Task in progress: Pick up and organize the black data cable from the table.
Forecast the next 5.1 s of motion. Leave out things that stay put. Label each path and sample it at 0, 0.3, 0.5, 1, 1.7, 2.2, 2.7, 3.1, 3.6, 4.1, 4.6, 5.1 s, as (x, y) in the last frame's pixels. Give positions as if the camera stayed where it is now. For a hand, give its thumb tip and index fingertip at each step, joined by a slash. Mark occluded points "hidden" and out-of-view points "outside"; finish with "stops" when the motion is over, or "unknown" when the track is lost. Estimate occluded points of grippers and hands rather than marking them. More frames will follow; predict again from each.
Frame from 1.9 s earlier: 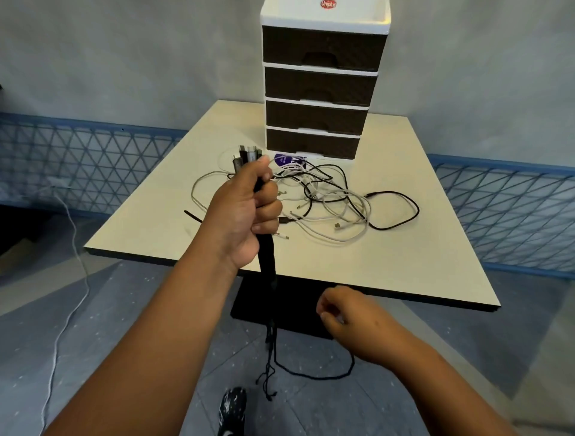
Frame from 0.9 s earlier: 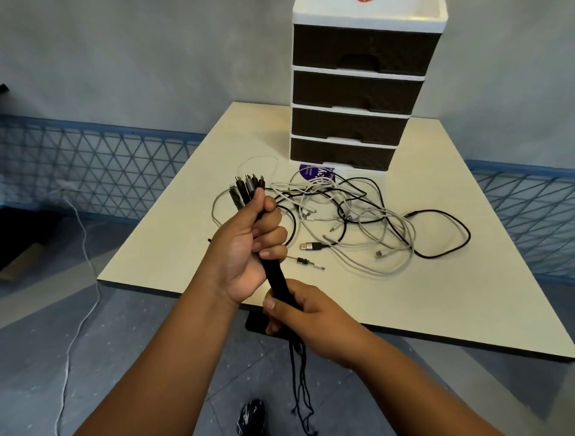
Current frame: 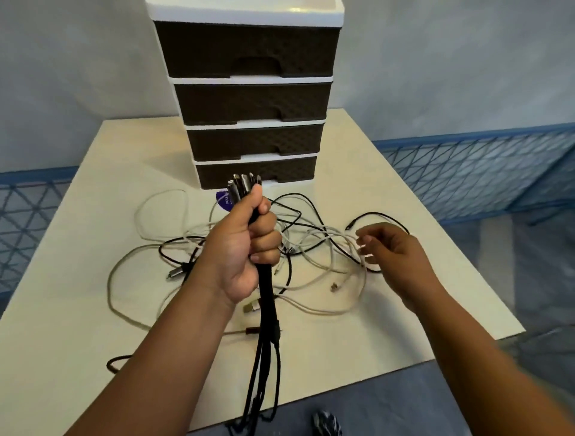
bundle of black cables: (267, 301) (319, 276) (333, 273) (376, 255) (323, 256) (312, 268) (325, 279) (272, 298) (157, 352) (144, 398) outside outside
black data cable: (359, 263) (359, 263) (385, 275) (399, 258) (364, 243) (377, 190) (398, 251) (348, 284) (289, 336) (272, 370) outside outside
left hand: (258, 188)/(260, 211) (303, 173)/(311, 191) (311, 175)/(322, 189) (365, 161)/(360, 178) (249, 150)/(274, 164) (270, 158)/(295, 176) (305, 169)/(313, 191) (251, 167)/(259, 199) (164, 190)/(167, 231) (158, 219)/(165, 260) (398, 414)/outside (392, 402)/outside
right hand: (366, 237)/(356, 236) (378, 215)/(371, 203) (375, 214)/(375, 217) (370, 186)/(368, 191) (374, 252)/(376, 260) (368, 125)/(356, 123) (292, 217)/(274, 201) (245, 183)/(255, 192) (239, 158)/(238, 183) (302, 137)/(289, 163) (406, 304)/(417, 217) (440, 384)/(440, 412)

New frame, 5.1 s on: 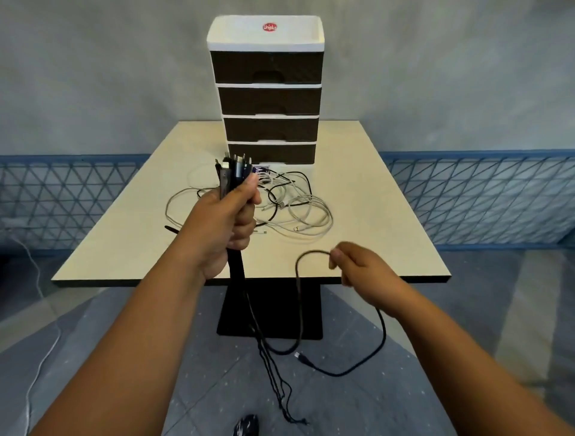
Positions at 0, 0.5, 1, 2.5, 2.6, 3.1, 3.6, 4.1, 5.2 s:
bundle of black cables: (236, 268) (262, 267) (269, 257) (182, 190) (182, 187) (190, 172) (203, 183) (192, 177) (187, 164)
black data cable: (305, 254) (337, 322) hidden hidden hidden hidden hidden hidden hidden
black cable with silver plugs: (172, 229) (172, 229) (172, 229) (209, 185) (208, 179) (205, 162) (210, 180) (219, 165) (225, 118)
left hand: (254, 177)/(254, 201) (255, 164)/(242, 194) (254, 153)/(235, 189) (190, 127)/(177, 139) (190, 124)/(179, 136) (185, 104)/(193, 124) (211, 118)/(218, 130) (169, 110)/(177, 121) (192, 105)/(197, 115)
right hand: (332, 250)/(331, 268) (320, 264)/(303, 265) (245, 284)/(270, 295) (262, 172)/(260, 173) (269, 141)/(264, 142) (227, 104)/(222, 108) (207, 138)/(203, 138) (247, 198)/(248, 201) (227, 179)/(232, 181)

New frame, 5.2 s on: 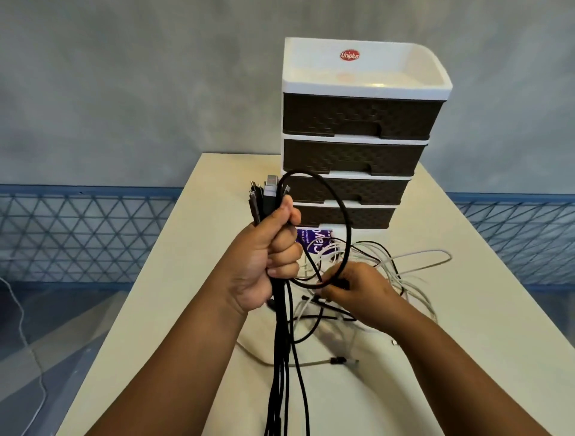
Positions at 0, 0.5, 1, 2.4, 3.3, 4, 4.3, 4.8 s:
bundle of black cables: (281, 310) (272, 318) (271, 335) (252, 310) (260, 312) (251, 312) (247, 311) (239, 312)
black cable with silver plugs: (346, 229) (315, 225) (325, 248) (315, 264) (310, 268) (302, 266) (318, 256) (338, 229)
tangle of white cables: (386, 279) (386, 279) (386, 279) (385, 297) (375, 306) (376, 299) stops
left hand: (286, 200)/(296, 220) (282, 217)/(297, 204) (305, 246)/(318, 240) (236, 208)/(241, 218) (241, 207)/(247, 217) (228, 210)/(232, 220) (222, 210)/(227, 221) (213, 214)/(221, 212)
right hand: (312, 290)/(318, 292) (350, 191)/(356, 205) (355, 176)/(356, 193) (399, 236)/(397, 248) (340, 277)/(332, 274) (351, 249)/(351, 255) (368, 220)/(360, 223) (405, 165)/(395, 170)

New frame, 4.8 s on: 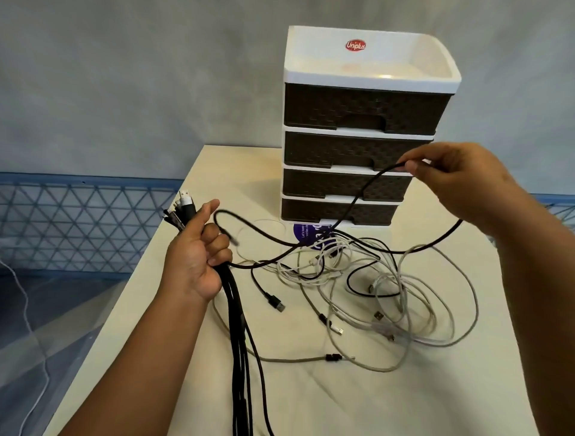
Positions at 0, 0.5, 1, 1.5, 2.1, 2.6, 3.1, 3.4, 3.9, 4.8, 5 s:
bundle of black cables: (234, 306) (239, 308) (270, 324) (259, 317) (236, 314) (243, 312) (247, 306) (245, 305) (233, 309) stops
black cable with silver plugs: (337, 225) (350, 226) (330, 247) (295, 259) (279, 246) (282, 253) (275, 250) (273, 255) (278, 246) (275, 259) (274, 260)
tangle of white cables: (391, 297) (391, 297) (391, 297) (362, 311) (386, 284) (384, 295) (391, 283) (389, 285) (361, 286) (354, 288) (390, 281)
left hand: (210, 206)/(218, 204) (229, 200)/(238, 200) (322, 244)/(324, 245) (276, 218)/(278, 228) (239, 220)/(240, 230) (241, 219)/(241, 231) (248, 213)/(250, 222) (243, 211)/(246, 219) (223, 215)/(223, 225) (230, 214)/(233, 223) (237, 214)/(240, 224)
right hand: (408, 160)/(397, 164) (395, 146)/(388, 154) (338, 160)/(342, 139) (301, 273)/(324, 283) (491, 148)/(482, 150) (426, 256)/(433, 256) (289, 269)/(282, 260) (294, 285)/(278, 262) (358, 209)/(346, 224) (350, 239)/(348, 232) (286, 294)/(296, 296)

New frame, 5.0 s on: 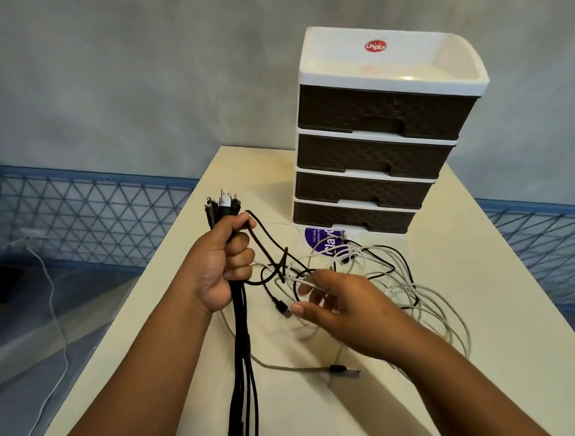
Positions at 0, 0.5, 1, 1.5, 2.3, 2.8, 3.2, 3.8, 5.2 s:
bundle of black cables: (241, 315) (226, 321) (214, 321) (223, 318) (225, 311) (252, 326) (263, 331) (273, 336) (262, 331)
black cable with silver plugs: (280, 265) (298, 270) (313, 290) (317, 292) (320, 262) (324, 234) (334, 219) (371, 277) (351, 247)
tangle of white cables: (400, 297) (381, 299) (396, 315) (425, 329) stops
left hand: (245, 217)/(248, 227) (240, 218)/(257, 226) (220, 212)/(234, 222) (230, 204)/(243, 215) (199, 192)/(215, 204) (286, 217)/(296, 227) (319, 236)/(311, 252) (317, 261)/(302, 261) (299, 236)/(295, 251)
right hand: (291, 302)/(301, 304) (401, 210)/(387, 225) (436, 265)/(432, 269) (363, 263)/(359, 258) (388, 262)/(358, 257) (397, 178)/(365, 182) (416, 143)/(391, 146) (398, 165)/(382, 167) (405, 229)/(390, 238)

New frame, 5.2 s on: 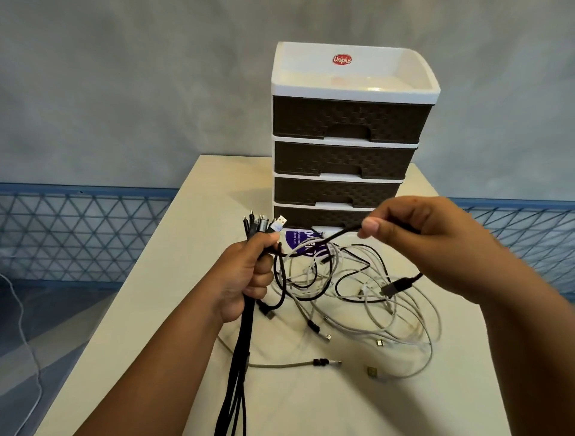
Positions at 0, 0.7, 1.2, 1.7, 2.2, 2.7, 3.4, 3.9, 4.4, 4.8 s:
bundle of black cables: (245, 328) (252, 338) (238, 334) (234, 332) (239, 333) (243, 334) (239, 342) (239, 347) (230, 353) (226, 348)
black cable with silver plugs: (323, 243) (324, 219) (344, 204) (374, 226) (370, 290) (311, 303) (293, 277) (297, 266) (295, 270) (332, 230)
tangle of white cables: (373, 306) (373, 306) (373, 306) (373, 306) (373, 306) (373, 306) (373, 306) (360, 303) (343, 308) (343, 308)
left hand: (277, 236)/(273, 250) (307, 271)/(299, 269) (261, 251)/(259, 261) (247, 252)/(246, 261) (258, 252)/(256, 261) (262, 250)/(259, 259) (264, 256)/(260, 268) (263, 261)/(260, 274) (261, 269)/(252, 284) (255, 264)/(246, 277)
right hand: (365, 221)/(355, 231) (381, 128)/(372, 156) (512, 119)/(509, 126) (552, 273)/(557, 284) (455, 200)/(461, 206) (363, 231)/(364, 242) (303, 231)/(311, 242) (331, 186)/(322, 206) (298, 257)/(294, 263) (357, 156)/(354, 175)

